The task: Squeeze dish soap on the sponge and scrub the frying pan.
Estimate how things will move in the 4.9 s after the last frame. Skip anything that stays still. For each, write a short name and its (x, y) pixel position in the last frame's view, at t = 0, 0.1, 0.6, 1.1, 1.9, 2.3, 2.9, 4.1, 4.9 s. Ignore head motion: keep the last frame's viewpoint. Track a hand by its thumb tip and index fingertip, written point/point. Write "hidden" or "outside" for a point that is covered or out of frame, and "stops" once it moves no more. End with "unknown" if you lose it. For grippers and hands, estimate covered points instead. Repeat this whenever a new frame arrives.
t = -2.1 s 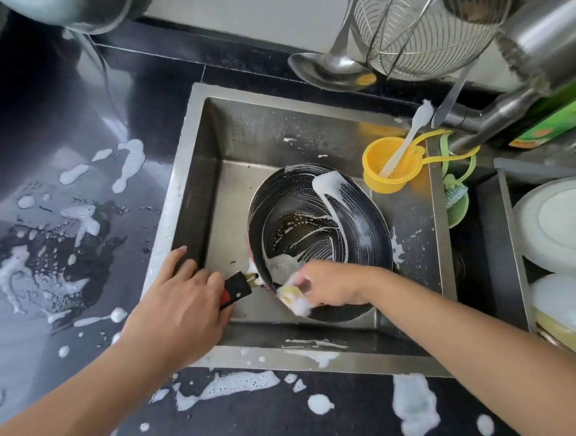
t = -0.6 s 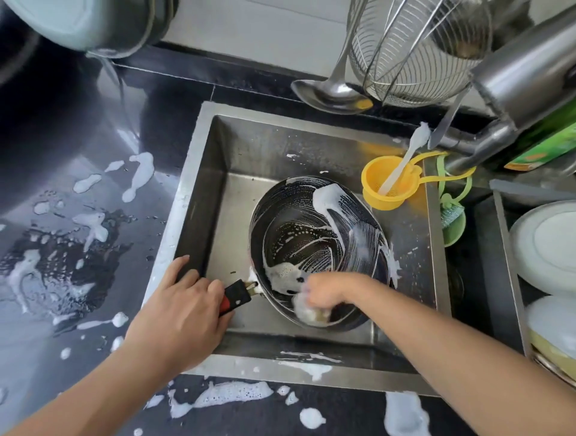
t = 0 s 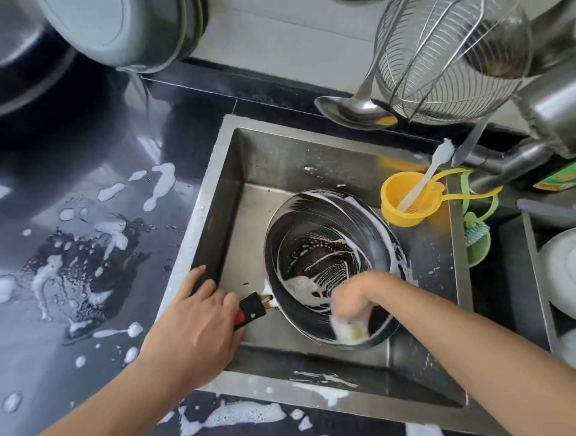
yellow-green sponge: (348, 328) (286, 287) (304, 315) (311, 296) (321, 270) (302, 242) (331, 256) (328, 333) (366, 337)
left hand: (244, 322)/(221, 322) (246, 323)/(223, 321) (246, 323)/(223, 320) (246, 322)/(223, 321) (245, 324)/(222, 321) (246, 324)/(222, 321) (245, 324)/(221, 321) (242, 323)/(220, 321) (239, 306)/(204, 300)
right hand: (353, 319)/(351, 327) (296, 292)/(290, 290) (313, 305)/(305, 313) (364, 283)/(362, 277) (329, 281)/(327, 280) (316, 269)/(302, 256) (345, 267)/(333, 262) (343, 333)/(317, 340) (378, 339)/(368, 325)

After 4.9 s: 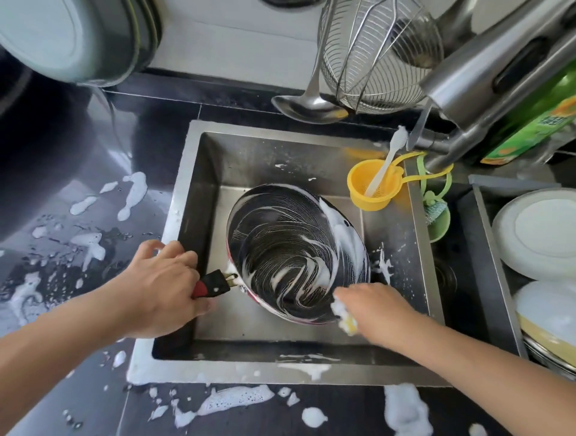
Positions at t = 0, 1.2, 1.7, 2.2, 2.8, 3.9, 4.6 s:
black and red frying pan: (296, 253) (290, 260) (289, 263) (287, 262) (288, 261) (286, 260) (296, 256)
yellow-green sponge: (345, 316) (211, 235) (314, 203) (299, 190) (338, 222) (301, 190) (242, 243)
left hand: (220, 299)/(187, 299) (206, 323)/(174, 318) (210, 332)/(178, 330) (211, 329)/(180, 330) (209, 330)/(180, 329) (206, 330)/(184, 327) (215, 324)/(188, 322)
right hand: (356, 316)/(346, 304) (234, 241)/(221, 246) (321, 211)/(319, 210) (293, 202)/(296, 192) (316, 233)/(337, 240) (292, 198)/(291, 199) (245, 253)/(242, 262)

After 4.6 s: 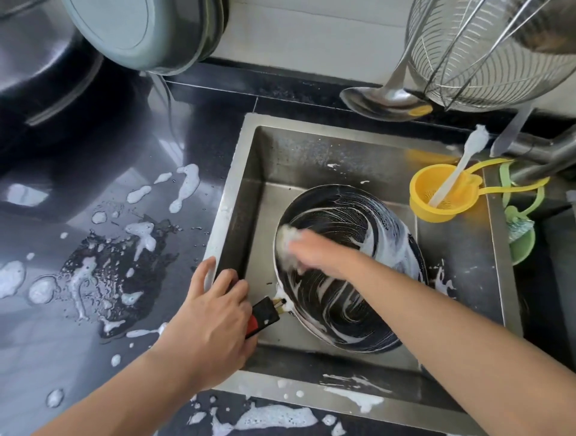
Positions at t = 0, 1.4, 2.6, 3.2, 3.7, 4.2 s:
black and red frying pan: (348, 268) (353, 270) (359, 272) (366, 261) (366, 261) (380, 273)
yellow-green sponge: (288, 246) (338, 334) (417, 333) (340, 314) (392, 306) (345, 306)
left hand: (258, 332)/(230, 325) (261, 331)/(236, 323) (266, 326)/(240, 322) (286, 310)/(252, 313) (315, 334)/(285, 350) (333, 339)/(308, 346)
right hand: (290, 257)/(286, 266) (342, 327)/(333, 320) (439, 328)/(429, 339) (346, 323)/(340, 325) (382, 326)/(400, 290) (355, 326)/(350, 284)

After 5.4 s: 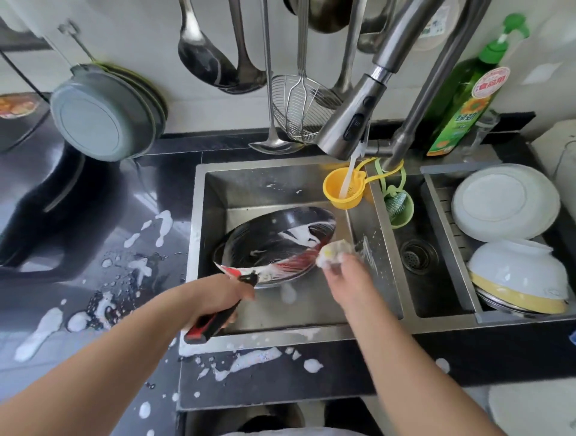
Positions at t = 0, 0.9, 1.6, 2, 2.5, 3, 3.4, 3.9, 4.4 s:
black and red frying pan: (275, 248) (286, 272) (277, 265) (293, 257) (282, 255) (277, 254) (284, 261) (298, 263) (307, 264)
yellow-green sponge: (334, 254) (270, 219) (340, 252) (276, 213) (315, 255) (307, 263) (270, 238) (267, 278) (273, 290)
left hand: (254, 296)/(243, 305) (183, 316)/(198, 305) (164, 308)/(176, 298) (208, 285)/(209, 282) (198, 288)/(200, 278) (201, 305)/(202, 275) (230, 310)/(222, 302) (241, 309)/(234, 306) (245, 316)/(241, 305)
right hand: (337, 254)/(337, 249) (276, 220)/(275, 219) (341, 255)/(340, 250) (275, 219)/(271, 208) (329, 256)/(323, 255) (321, 269)/(314, 266) (288, 252)/(271, 239) (276, 277)/(271, 276) (281, 297)/(275, 295)

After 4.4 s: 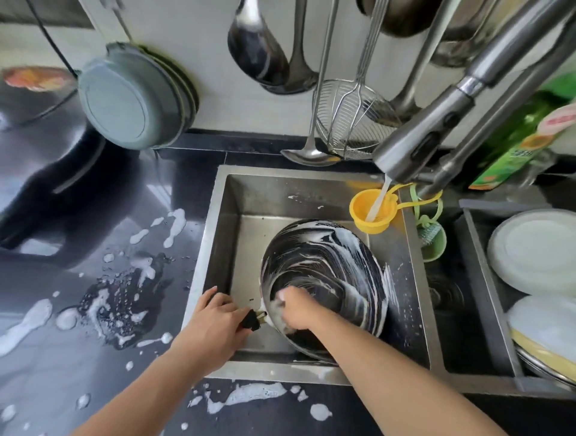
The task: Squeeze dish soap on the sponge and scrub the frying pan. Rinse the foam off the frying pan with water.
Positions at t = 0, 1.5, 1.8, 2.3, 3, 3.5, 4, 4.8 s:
yellow-green sponge: (280, 309) (379, 237) (371, 218) (378, 198) (357, 234) (273, 265) (289, 267) (302, 258)
left hand: (247, 336)/(244, 322) (249, 319)/(252, 307) (250, 321)/(251, 308) (253, 319)/(251, 304) stops
right hand: (288, 319)/(281, 315) (383, 241)/(385, 221) (382, 224)/(380, 201) (400, 195)/(400, 177) (360, 247)/(355, 228) (275, 261)/(269, 258) (289, 256)/(287, 251) (312, 242)/(298, 243)

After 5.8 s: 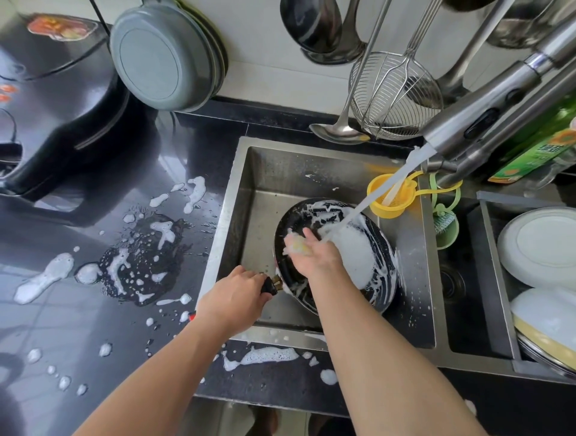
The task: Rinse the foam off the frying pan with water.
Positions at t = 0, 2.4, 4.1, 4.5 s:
yellow-green sponge: (298, 245) (313, 222) (314, 239) (322, 244)
right hand: (316, 244)/(313, 235) (312, 226)/(311, 220) (358, 248)/(321, 231) (321, 240)/(315, 231)

